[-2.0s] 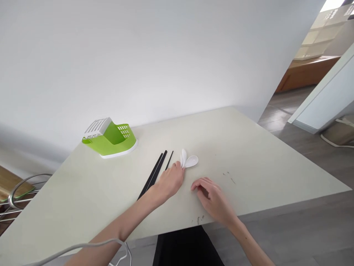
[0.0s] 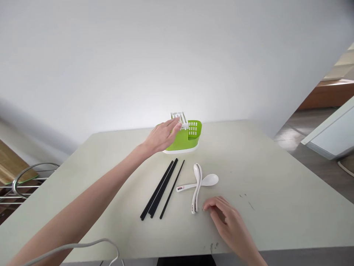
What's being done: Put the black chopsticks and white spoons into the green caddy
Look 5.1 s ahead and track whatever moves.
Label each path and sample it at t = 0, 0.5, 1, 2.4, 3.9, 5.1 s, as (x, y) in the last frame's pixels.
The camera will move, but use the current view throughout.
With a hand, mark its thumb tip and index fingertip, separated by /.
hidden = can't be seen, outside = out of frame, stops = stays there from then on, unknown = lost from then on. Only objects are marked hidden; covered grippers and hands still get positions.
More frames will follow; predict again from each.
pair of black chopsticks: (157, 189) (157, 189) (157, 189) (153, 187) (154, 107) (156, 120)
left hand: (181, 124)/(183, 120) (146, 149)/(145, 151) (148, 167)/(149, 170) (155, 183)/(152, 183) (160, 111)/(154, 111) (162, 124)/(156, 125)
right hand: (211, 206)/(206, 212) (212, 207)/(206, 212) (217, 196)/(213, 203) (236, 161)/(238, 148) (233, 164)/(228, 160) (232, 165)/(228, 161)

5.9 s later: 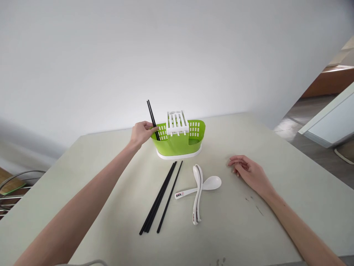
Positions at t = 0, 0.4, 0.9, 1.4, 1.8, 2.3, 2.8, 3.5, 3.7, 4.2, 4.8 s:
pair of black chopsticks: (158, 197) (158, 197) (158, 197) (158, 198) (156, 197) (151, 180) (143, 183) (128, 148) (107, 121) (129, 114) (146, 122)
left hand: (162, 129)/(154, 129) (158, 121)/(154, 126) (147, 120)/(144, 123) (163, 184)/(159, 186) (162, 184)/(159, 185) (145, 184)/(144, 191) (140, 187)/(136, 194) (133, 148)/(130, 150) (116, 120)/(116, 123) (134, 111)/(132, 114) (151, 125)/(147, 128)

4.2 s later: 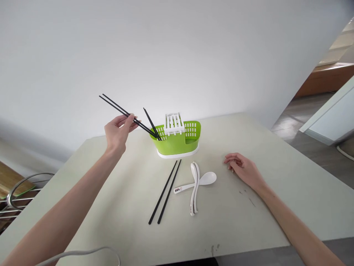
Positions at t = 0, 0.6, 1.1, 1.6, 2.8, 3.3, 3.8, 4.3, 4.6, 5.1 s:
pair of black chopsticks: (131, 117) (146, 124) (151, 126) stops
pair of black chopsticks: (166, 191) (166, 191) (166, 191) (166, 191) (116, 108) (139, 123) (146, 126) stops
left hand: (135, 115)/(134, 117) (151, 127)/(147, 130) (155, 129)/(149, 129) (174, 170)/(168, 165) (118, 102)/(115, 107) (144, 123)/(139, 126) (152, 127)/(146, 131) (141, 157)/(144, 166) (144, 161)/(146, 170) (148, 164)/(150, 172)
right hand: (231, 163)/(226, 159) (231, 163)/(226, 159) (232, 163)/(226, 159) (231, 163)/(226, 159) (230, 163)/(224, 159) (229, 163)/(223, 159) (229, 163)/(224, 159) (230, 163)/(225, 160) (219, 163)/(216, 162) (194, 166)/(193, 161)

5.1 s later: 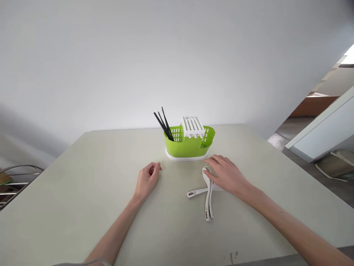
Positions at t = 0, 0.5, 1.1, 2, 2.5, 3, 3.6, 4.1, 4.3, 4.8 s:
white soup spoon: (211, 192) (210, 192) (210, 190) (206, 182) (208, 189) (213, 188) (210, 138) (172, 128) (167, 130) (167, 132)
white soup spoon: (208, 192) (207, 193) (208, 191) (199, 187) stops
left hand: (161, 163)/(161, 172) (161, 164)/(161, 174) (162, 165)/(162, 174) (163, 167)/(164, 176) (167, 171)/(164, 180) (167, 170)/(164, 180) (166, 172)/(165, 180) stops
right hand: (206, 169)/(205, 165) (210, 169)/(209, 173) (209, 168)/(210, 171) (207, 166)/(207, 170) (204, 164)/(209, 170) (214, 169)/(212, 173) (217, 118)/(215, 115) (172, 118)/(173, 120) (169, 127)/(169, 130) (170, 138)/(168, 135)

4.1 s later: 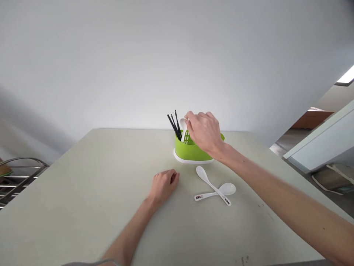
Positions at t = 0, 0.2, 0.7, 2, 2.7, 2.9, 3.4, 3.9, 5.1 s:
white soup spoon: (184, 129) (178, 131) stops
white soup spoon: (212, 185) (212, 185) (212, 185) (199, 123) (178, 136) stops
white soup spoon: (216, 193) (216, 193) (216, 193) (216, 193) (216, 193) (216, 193) (216, 191) (205, 157) (189, 135)
right hand: (188, 120)/(187, 122) (183, 128)/(181, 131) (183, 138)/(182, 136) (200, 114)/(201, 120) (178, 142)/(179, 140) (190, 149)/(185, 142) (229, 183)/(229, 180) (220, 152)/(220, 155) (190, 132)/(188, 135)

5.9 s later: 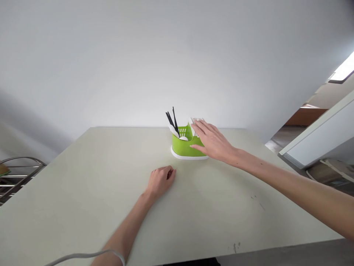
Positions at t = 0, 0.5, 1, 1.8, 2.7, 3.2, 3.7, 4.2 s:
green utensil caddy: (191, 143) (193, 141) (198, 134) stops
left hand: (174, 171)/(169, 178) (169, 169)/(164, 178) (147, 162)/(143, 169) (147, 163)/(142, 171) (146, 163)/(144, 168) (146, 163)/(145, 167) (145, 161)/(144, 166) (149, 166)/(148, 169)
right hand: (193, 144)/(190, 124) (196, 143)/(192, 124) (204, 137)/(200, 121) (162, 161)/(158, 151) (166, 164)/(163, 158) (167, 163)/(163, 158) (167, 163)/(163, 158) (170, 162)/(165, 160)

